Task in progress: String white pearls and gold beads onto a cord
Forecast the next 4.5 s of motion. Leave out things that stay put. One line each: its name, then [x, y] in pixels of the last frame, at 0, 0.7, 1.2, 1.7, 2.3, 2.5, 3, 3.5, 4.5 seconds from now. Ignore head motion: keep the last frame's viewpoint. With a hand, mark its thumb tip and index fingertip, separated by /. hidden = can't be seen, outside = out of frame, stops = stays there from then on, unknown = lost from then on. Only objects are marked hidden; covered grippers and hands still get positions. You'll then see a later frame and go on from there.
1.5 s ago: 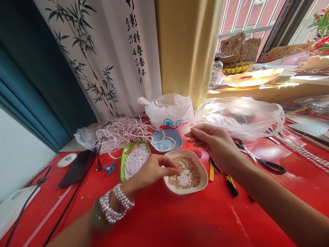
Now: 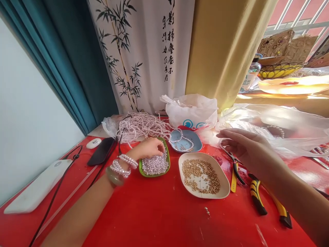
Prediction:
thin clear beading cord: [217, 136] [219, 135] [217, 137] [216, 137] [212, 138] [213, 137] [214, 136] [212, 137] [207, 142]
left hand: [162, 155]/[163, 154] [163, 157]/[165, 158] [163, 157]/[164, 158] [162, 152]/[164, 152] [155, 149]/[158, 150] [154, 147]/[155, 148] [151, 150]/[153, 150] [151, 149]/[151, 151] [156, 147]/[156, 148]
right hand: [225, 132]/[222, 132] [227, 132]/[221, 134] [224, 133]/[218, 136] [222, 134]/[217, 137] [217, 136]/[213, 138] [216, 136]/[214, 134] [218, 136]/[215, 135] [215, 138]/[212, 137] [211, 142]/[208, 143]

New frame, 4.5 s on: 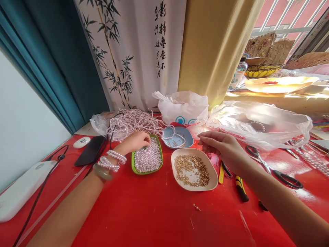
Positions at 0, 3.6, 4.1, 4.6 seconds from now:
thin clear beading cord: [198, 138] [195, 148] [197, 142] [199, 142]
right hand: [201, 138]/[199, 139] [196, 148]/[194, 148] [199, 144]/[196, 143] [200, 142]/[197, 142]

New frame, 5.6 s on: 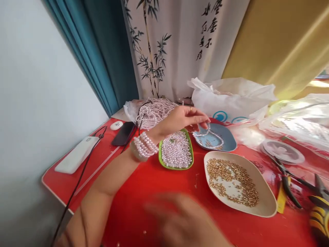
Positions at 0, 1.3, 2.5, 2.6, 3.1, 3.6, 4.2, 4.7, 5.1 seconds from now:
thin clear beading cord: hidden [220, 162] [225, 162] [225, 163] [231, 171] [232, 173] [231, 176] [227, 173] [229, 173]
white pearl: hidden hidden [221, 158] [223, 159] [225, 165] [226, 167] [227, 171] [226, 172] [228, 170]
left hand: [206, 121]/[209, 123] [186, 171]/[192, 166] [223, 158]/[223, 156] [225, 160]/[224, 156] [228, 169]/[224, 163] [229, 173]/[223, 166] [229, 174]/[223, 168] [228, 174]/[224, 167] [227, 172]/[228, 169]
right hand: [160, 235]/[148, 236] [222, 162]/[219, 163] [232, 168]/[227, 169] [232, 170]/[229, 174] [240, 181]/[247, 192] [240, 183]/[246, 193] [238, 184]/[241, 194] [232, 176]/[233, 185] [234, 177]/[228, 178]

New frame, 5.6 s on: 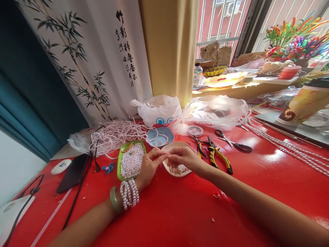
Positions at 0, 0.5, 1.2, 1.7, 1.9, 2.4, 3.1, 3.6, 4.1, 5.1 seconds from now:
thin clear beading cord: [168, 156] [170, 157] [168, 157] [178, 144] [183, 139] [183, 142] [177, 154] [178, 155] [178, 154] [180, 150]
left hand: [166, 156]/[168, 156] [170, 160]/[172, 156] [169, 158]/[172, 157] [166, 155]/[169, 153] [164, 150]/[166, 149] [148, 145]/[149, 145] [130, 149]/[133, 146] [129, 150]/[131, 148] [148, 148]/[151, 147] unknown
right hand: [168, 156]/[167, 162] [168, 157]/[170, 160] [170, 160]/[166, 148] [181, 143]/[179, 140] [188, 136]/[185, 136] [186, 139]/[183, 137] [183, 157]/[177, 154] [184, 158]/[177, 152] [183, 156]/[178, 153] [184, 152]/[179, 150]

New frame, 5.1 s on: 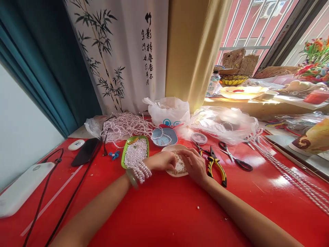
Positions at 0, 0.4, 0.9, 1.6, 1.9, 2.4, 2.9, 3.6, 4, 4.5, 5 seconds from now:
thin clear beading cord: [180, 153] [180, 151] [178, 150] [167, 158] [166, 159] [167, 161] [167, 161] [170, 158] [169, 160] [168, 163] [168, 162]
right hand: [183, 156]/[179, 153] [184, 154]/[180, 151] [182, 149]/[180, 149] [171, 159]/[172, 163] [172, 162]/[173, 165] [171, 164]/[170, 166] [168, 163]/[169, 167] [171, 156]/[171, 159] [171, 157]/[171, 160] [170, 161]/[171, 166] [170, 163]/[172, 169]

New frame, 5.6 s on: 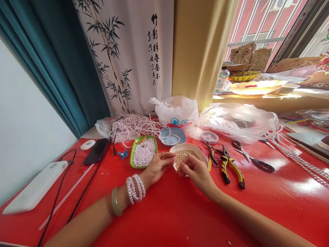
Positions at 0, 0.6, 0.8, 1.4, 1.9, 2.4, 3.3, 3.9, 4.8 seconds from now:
thin clear beading cord: [178, 162] [177, 161] [177, 162] [186, 153] [197, 144] [202, 140] [182, 156] stops
left hand: [175, 160]/[174, 155] [177, 159]/[176, 157] [177, 159]/[176, 159] [179, 161]/[180, 159] [182, 171]/[184, 171] [184, 165]/[184, 164] [182, 152]/[182, 149] stops
right hand: [181, 165]/[183, 169] [178, 161]/[180, 165] [178, 161]/[179, 164] [188, 151]/[188, 155] [200, 143]/[197, 145] [206, 139]/[203, 140] [186, 157]/[186, 162] [187, 158]/[188, 162] [184, 155]/[185, 160]

